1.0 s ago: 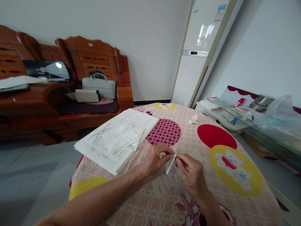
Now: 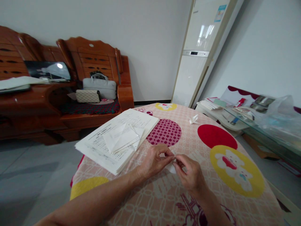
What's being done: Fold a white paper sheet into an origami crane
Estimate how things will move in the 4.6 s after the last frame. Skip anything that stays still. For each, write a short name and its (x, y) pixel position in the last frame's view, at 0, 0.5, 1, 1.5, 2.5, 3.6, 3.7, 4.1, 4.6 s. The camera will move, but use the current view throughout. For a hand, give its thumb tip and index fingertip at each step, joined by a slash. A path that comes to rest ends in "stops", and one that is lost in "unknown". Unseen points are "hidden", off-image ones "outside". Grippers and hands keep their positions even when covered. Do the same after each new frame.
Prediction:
small folded white paper: (172, 164) (173, 158) (172, 163) (172, 168) (173, 173) stops
left hand: (175, 157)/(172, 159) (174, 159)/(176, 158) (174, 160)/(175, 158) (175, 159)/(174, 160) (171, 165)/(173, 159) (167, 177)/(175, 173) (167, 178)/(174, 174) (166, 178)/(173, 177) (169, 174)/(171, 178)
right hand: (177, 163)/(173, 160) (181, 160)/(175, 161) (181, 161)/(174, 162) (179, 163)/(177, 165) (176, 162)/(177, 167) (181, 169)/(178, 169) (182, 170)/(177, 170) (183, 174)/(176, 175) (184, 172)/(178, 172)

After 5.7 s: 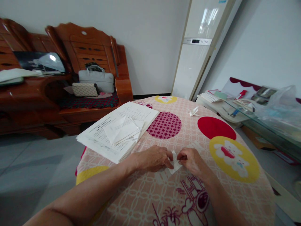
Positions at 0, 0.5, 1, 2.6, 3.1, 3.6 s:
right hand: (182, 161)/(177, 161) (181, 161)/(178, 161) (176, 156)/(178, 159) (175, 160)/(172, 159) (176, 157)/(175, 156) (172, 163)/(174, 164)

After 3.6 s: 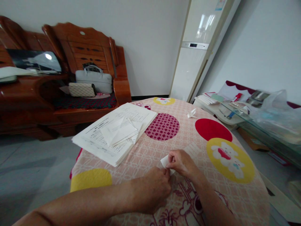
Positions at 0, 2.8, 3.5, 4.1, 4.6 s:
small folded white paper: (168, 164) (171, 164) (172, 164) (172, 164) (173, 159)
right hand: (170, 165)/(172, 166) (183, 164)/(183, 164) (184, 161)/(181, 161) (173, 153)/(172, 155) (174, 150)/(176, 154)

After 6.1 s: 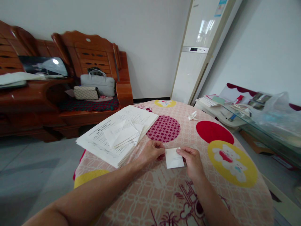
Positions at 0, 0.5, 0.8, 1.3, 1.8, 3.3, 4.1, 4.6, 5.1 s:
small folded white paper: (174, 158) (173, 156) (170, 156) (179, 152) (173, 153) (172, 152) (169, 159) (169, 160) (170, 161)
left hand: (164, 151)/(164, 154) (175, 155)/(176, 153) (173, 155)/(174, 153) (171, 158)/(170, 159) (176, 154)/(176, 155) (175, 154)/(172, 157) (167, 151)/(167, 147) (165, 154)/(172, 150) (168, 169)/(171, 163)
right hand: (177, 150)/(177, 152) (176, 148)/(177, 153) (175, 148)/(176, 155) (185, 145)/(185, 150) (176, 148)/(176, 154) (178, 148)/(177, 156) (174, 158)/(177, 166) (177, 160)/(176, 162) (179, 167)/(174, 167)

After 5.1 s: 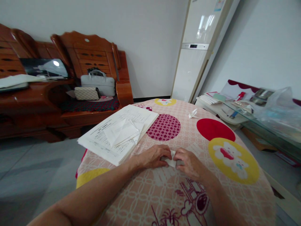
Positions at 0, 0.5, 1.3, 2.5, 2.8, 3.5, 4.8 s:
left hand: (169, 167)/(172, 161) (169, 165)/(170, 163) (167, 161)/(169, 164) (173, 164)/(170, 162) (171, 162)/(170, 161) (159, 160)/(166, 165) (165, 159)/(163, 162)
right hand: (180, 165)/(174, 165) (179, 165)/(174, 165) (178, 165)/(175, 165) (179, 162)/(175, 164) (181, 163)/(176, 164) (177, 161)/(176, 168) (176, 157)/(175, 161)

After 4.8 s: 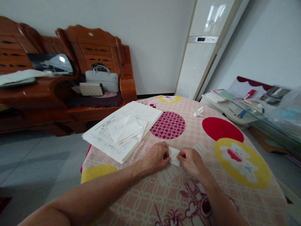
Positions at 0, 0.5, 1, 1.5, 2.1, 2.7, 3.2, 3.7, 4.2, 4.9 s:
left hand: (168, 158)/(167, 160) (166, 157)/(166, 159) (160, 155)/(164, 156) (163, 158)/(171, 162) (164, 157)/(168, 160) (168, 158)/(166, 161) (166, 158)/(166, 161) (171, 164)/(178, 166) stops

